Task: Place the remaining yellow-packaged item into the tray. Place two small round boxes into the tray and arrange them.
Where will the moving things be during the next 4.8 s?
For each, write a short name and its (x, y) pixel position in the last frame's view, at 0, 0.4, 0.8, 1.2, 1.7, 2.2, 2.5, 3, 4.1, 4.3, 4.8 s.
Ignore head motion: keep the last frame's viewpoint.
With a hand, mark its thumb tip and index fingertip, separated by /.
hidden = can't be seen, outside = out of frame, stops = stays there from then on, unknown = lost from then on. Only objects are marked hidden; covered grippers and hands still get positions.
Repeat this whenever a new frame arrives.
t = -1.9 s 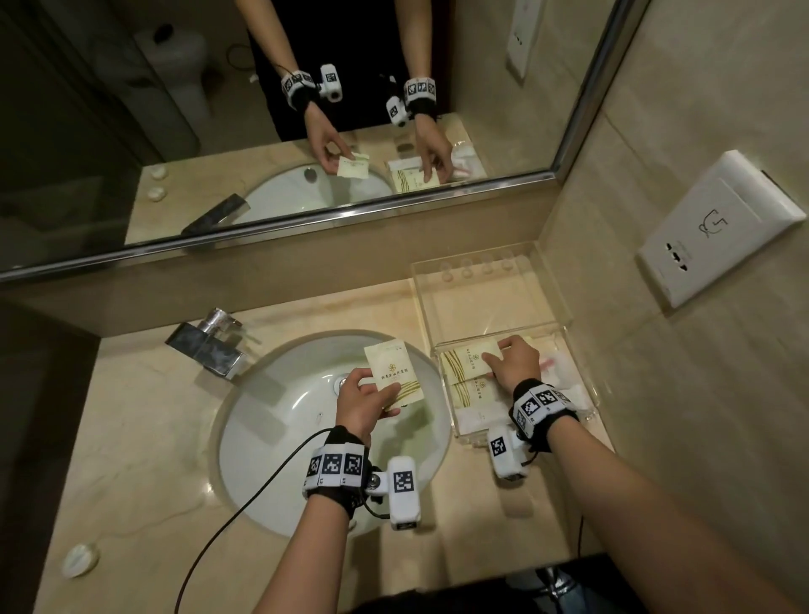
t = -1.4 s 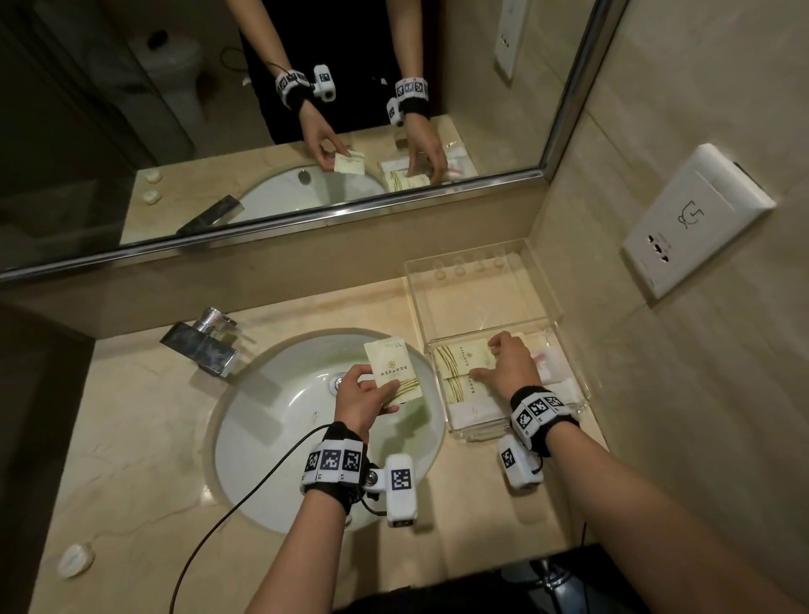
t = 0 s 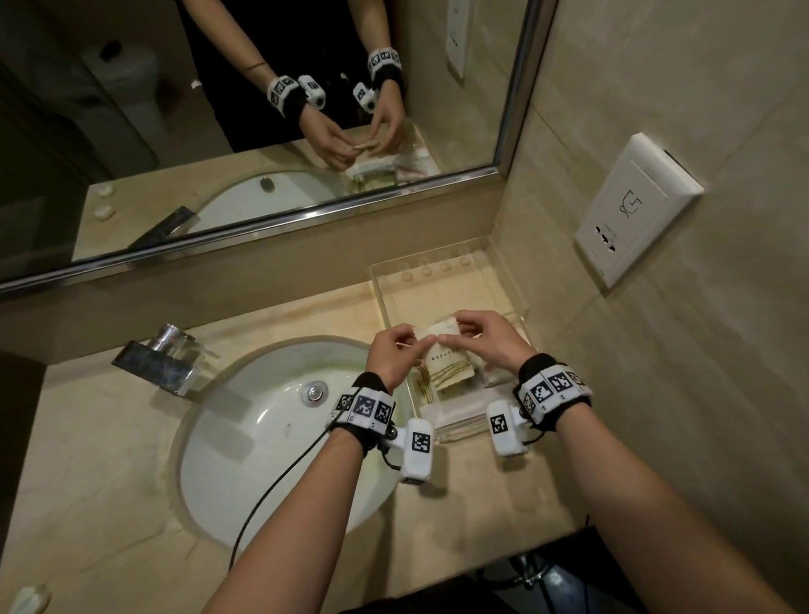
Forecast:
pale yellow striped packet: (445, 353) (453, 343) (443, 356) (438, 356) (435, 357) (425, 357) stops
small round white box: (30, 600) (30, 600) (30, 600) (30, 600) (30, 600) (30, 600) (30, 600) (30, 600) (99, 478) (186, 423) (435, 346)
small round white box: hidden hidden hidden hidden hidden outside outside outside (56, 498) (145, 436) (377, 353)
left hand: (433, 337)/(425, 338) (419, 353)/(408, 340) (431, 370)/(437, 363) (427, 383)/(437, 361) (428, 383)/(434, 357) (278, 434)/(286, 429) (121, 570)/(129, 562) outside (37, 532)/(33, 497) (128, 463)/(125, 431) (384, 357)/(380, 342)
right hand: (438, 335)/(442, 322) (470, 342)/(474, 335) (454, 358)/(461, 351) (458, 357)/(468, 347) (460, 357)/(462, 350) (336, 381)/(339, 379) (195, 476)/(202, 472) outside/(10, 604) (83, 512)/(63, 485) (173, 455)/(157, 423) (423, 353)/(433, 336)

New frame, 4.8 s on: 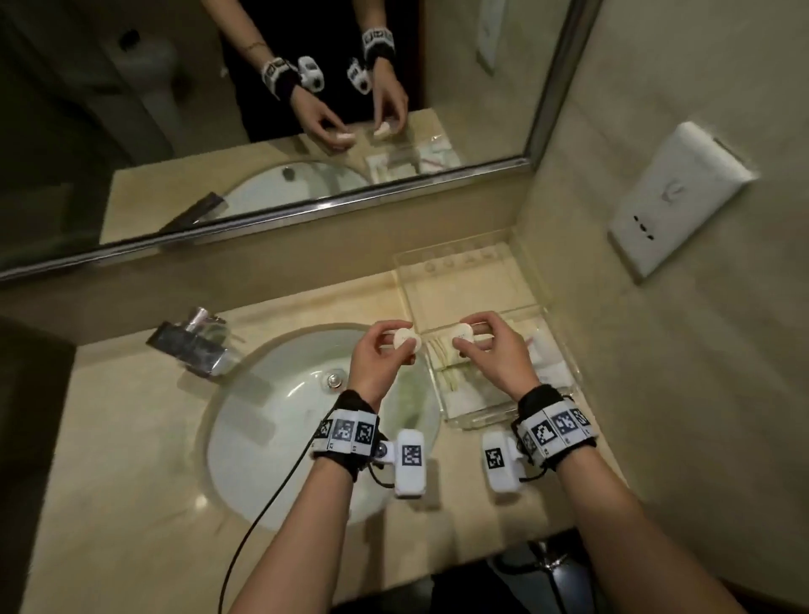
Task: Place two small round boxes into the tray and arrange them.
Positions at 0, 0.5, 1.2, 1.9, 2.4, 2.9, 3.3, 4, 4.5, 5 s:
small round white box: (463, 334) (525, 326) stops
small round white box: (406, 339) (474, 335) (476, 328) (511, 325) (512, 331) (514, 329) (508, 328) (498, 326) (500, 325) (512, 324)
left hand: (414, 343)/(410, 328) (482, 340)/(470, 329) (482, 333)/(474, 320) (502, 329)/(498, 317) (501, 332)/(506, 328) (508, 337)/(513, 328) (520, 335)/(528, 325) (507, 337)/(501, 317) (508, 325)/(499, 321) (496, 320)/(510, 316)
right hand: (452, 340)/(461, 323) (527, 328)/(534, 326) (519, 328)/(527, 319) (515, 322)/(519, 321) (532, 335)/(533, 330) (533, 336)/(536, 326) (535, 330)/(535, 318) (521, 334)/(529, 324) (535, 330)/(543, 317) (539, 336)/(535, 324)

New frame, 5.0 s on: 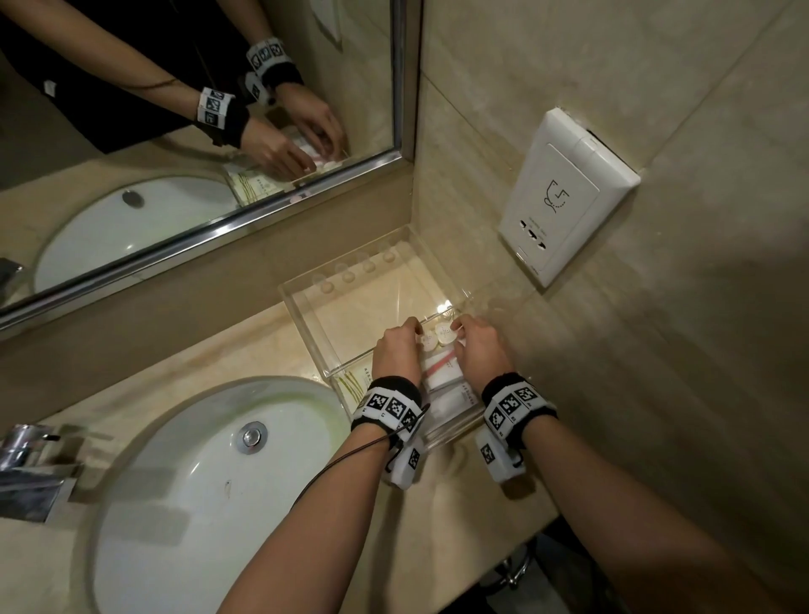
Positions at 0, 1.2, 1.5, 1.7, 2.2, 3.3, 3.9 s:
pale yellow striped packet: (358, 377) (358, 377) (395, 372) (387, 377) (381, 375) (374, 381) (374, 381)
clear packet with red stripe: (439, 368) (440, 373) (433, 389) (434, 392) (449, 385) (449, 385) (437, 393)
left hand: (407, 343)/(422, 334) (412, 360)/(419, 342) (385, 387)/(392, 373) (374, 404)/(380, 380) (368, 402)/(371, 382) (397, 444)/(400, 429) (399, 425)/(406, 403)
right hand: (458, 344)/(452, 332) (465, 363)/(457, 344) (418, 393)/(418, 373) (424, 391)/(425, 379) (401, 383)/(404, 362) (436, 426)/(430, 414) (427, 394)/(423, 379)

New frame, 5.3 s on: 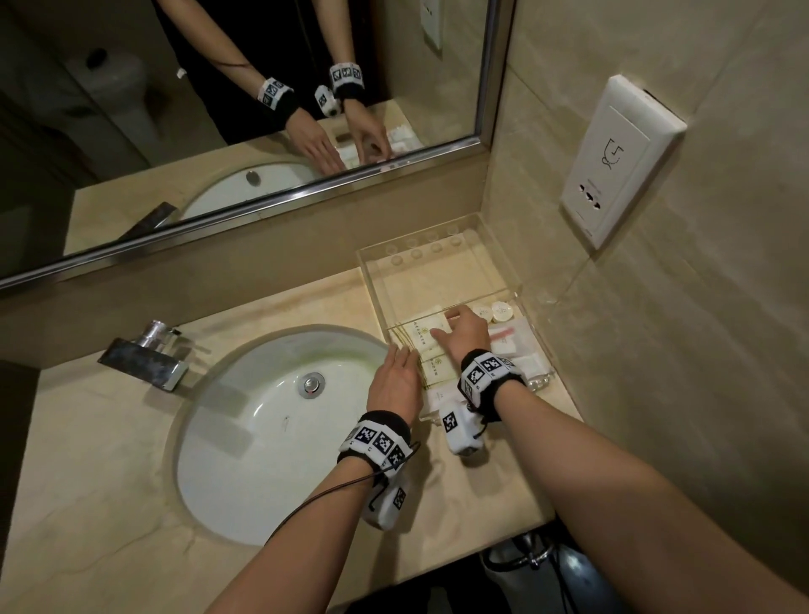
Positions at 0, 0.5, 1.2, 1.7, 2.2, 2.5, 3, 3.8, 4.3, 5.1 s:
clear acrylic drawer tray: (466, 356) (466, 356) (466, 356) (466, 356) (466, 356) (465, 357) (466, 357) (464, 346) (454, 320) (440, 290)
clear packet with red stripe: (501, 341) (501, 341) (490, 346) (487, 352) (486, 352) (491, 344) stops
left hand: (408, 375)/(414, 343) (419, 373)/(429, 336) (430, 365)/(438, 340) (415, 389)/(398, 386) (416, 390)/(398, 388) (417, 395)/(402, 393) (417, 414)/(415, 405) (409, 399)/(409, 393) (404, 369)/(402, 368) (391, 350)/(400, 346)
right hand: (433, 330)/(446, 318) (449, 333)/(458, 324) (494, 361)/(492, 338) (475, 352)/(479, 338) (471, 356)/(481, 350) (516, 366)/(526, 369) (509, 384)/(515, 395) (507, 373)/(518, 372) (494, 344)/(502, 342) (482, 328)/(480, 325)

